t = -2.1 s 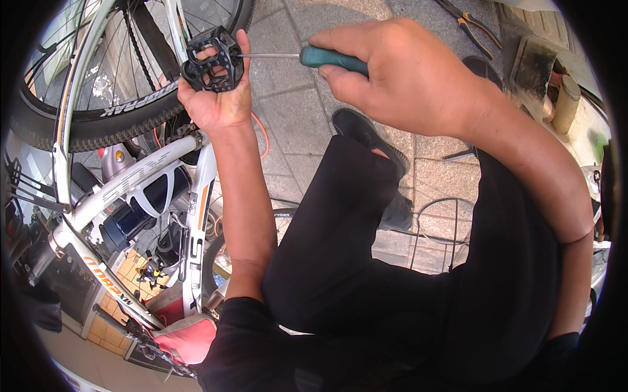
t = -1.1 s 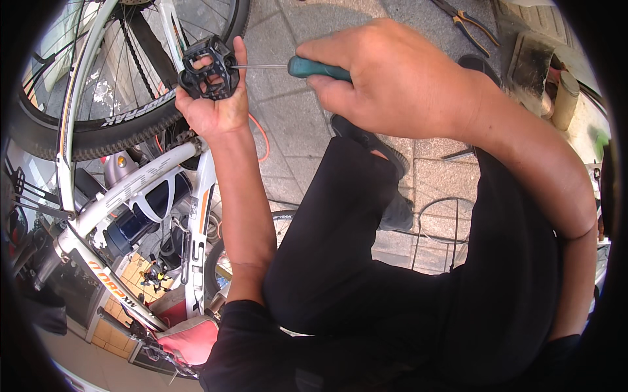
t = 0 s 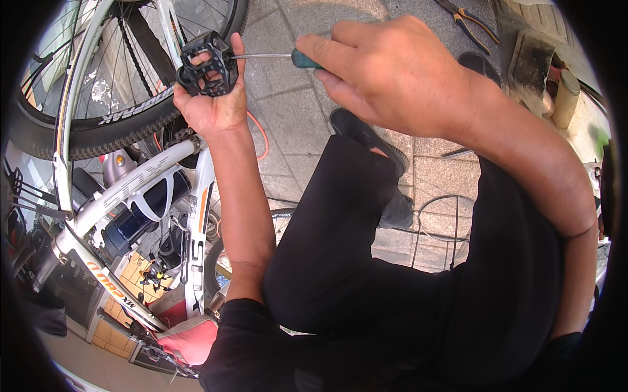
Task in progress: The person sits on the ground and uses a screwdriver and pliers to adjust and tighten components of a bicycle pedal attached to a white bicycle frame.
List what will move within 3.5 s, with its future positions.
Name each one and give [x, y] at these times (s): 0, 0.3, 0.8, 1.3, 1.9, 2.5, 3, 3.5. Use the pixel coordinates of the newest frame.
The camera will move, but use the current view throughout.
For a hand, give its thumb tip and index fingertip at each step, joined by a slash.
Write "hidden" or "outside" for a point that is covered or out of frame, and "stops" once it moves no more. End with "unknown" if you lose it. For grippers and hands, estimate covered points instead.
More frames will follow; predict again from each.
right hand: [335, 77]/[308, 47] [333, 78]/[322, 60] [347, 72]/[331, 51] [339, 71]/[316, 39] [337, 75]/[312, 44] [331, 72]/[319, 48] [337, 73]/[306, 45] [326, 74]/[315, 51]

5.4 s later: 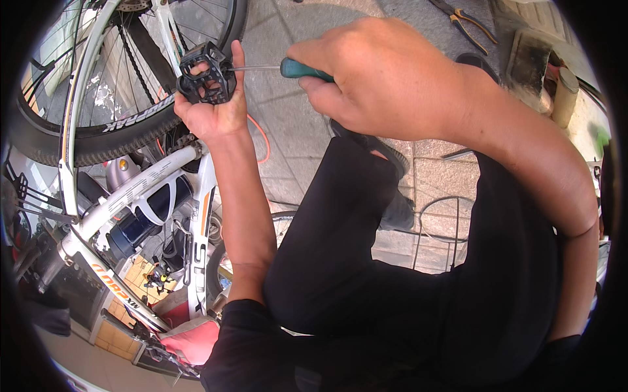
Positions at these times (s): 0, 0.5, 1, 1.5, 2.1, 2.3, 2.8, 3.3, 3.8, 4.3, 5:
left hand: [192, 78]/[188, 67] [180, 87]/[186, 70] [184, 85]/[186, 69] [184, 84]/[187, 71] [189, 81]/[187, 68] [181, 87]/[186, 70] [191, 78]/[188, 67] [188, 80]/[187, 66] [180, 86]/[186, 69] [189, 80]/[185, 66] [190, 79]/[186, 69]
right hand: [330, 84]/[333, 71] [323, 84]/[334, 72] [347, 85]/[318, 60] [317, 82]/[333, 81] [341, 88]/[321, 64] [348, 85]/[315, 58] [322, 82]/[321, 63] [328, 84]/[325, 64] [351, 84]/[311, 56] [334, 88]/[319, 61] [330, 86]/[316, 61]

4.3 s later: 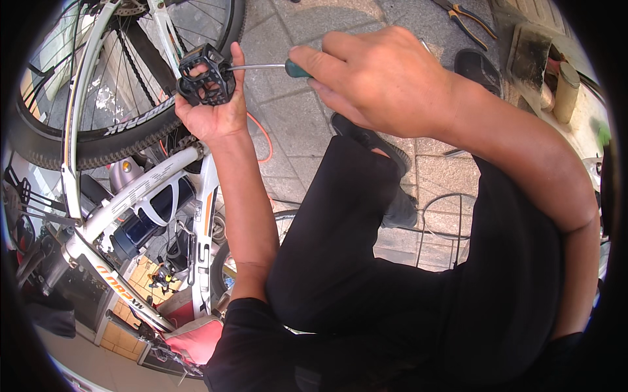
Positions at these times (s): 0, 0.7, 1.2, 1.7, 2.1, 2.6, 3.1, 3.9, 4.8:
right hand: [333, 86]/[318, 60] [329, 85]/[315, 60] [341, 85]/[314, 59] [322, 79]/[331, 71] [322, 84]/[325, 65] [327, 87]/[318, 63] [326, 87]/[317, 63] [328, 87]/[319, 61] [335, 79]/[334, 65]

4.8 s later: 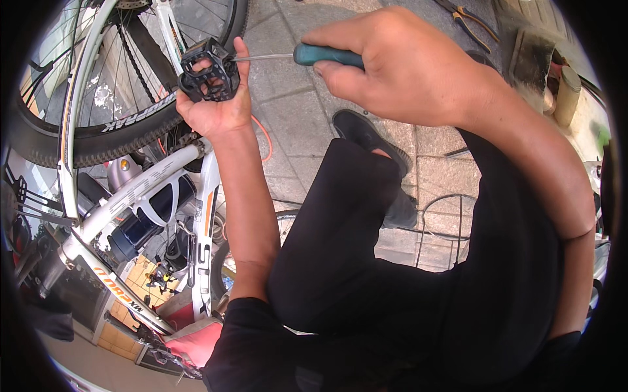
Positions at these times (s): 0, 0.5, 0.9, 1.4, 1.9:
right hand: [349, 77]/[346, 63] [343, 76]/[338, 50] [348, 76]/[331, 41] [338, 75]/[310, 44] [350, 81]/[337, 49]

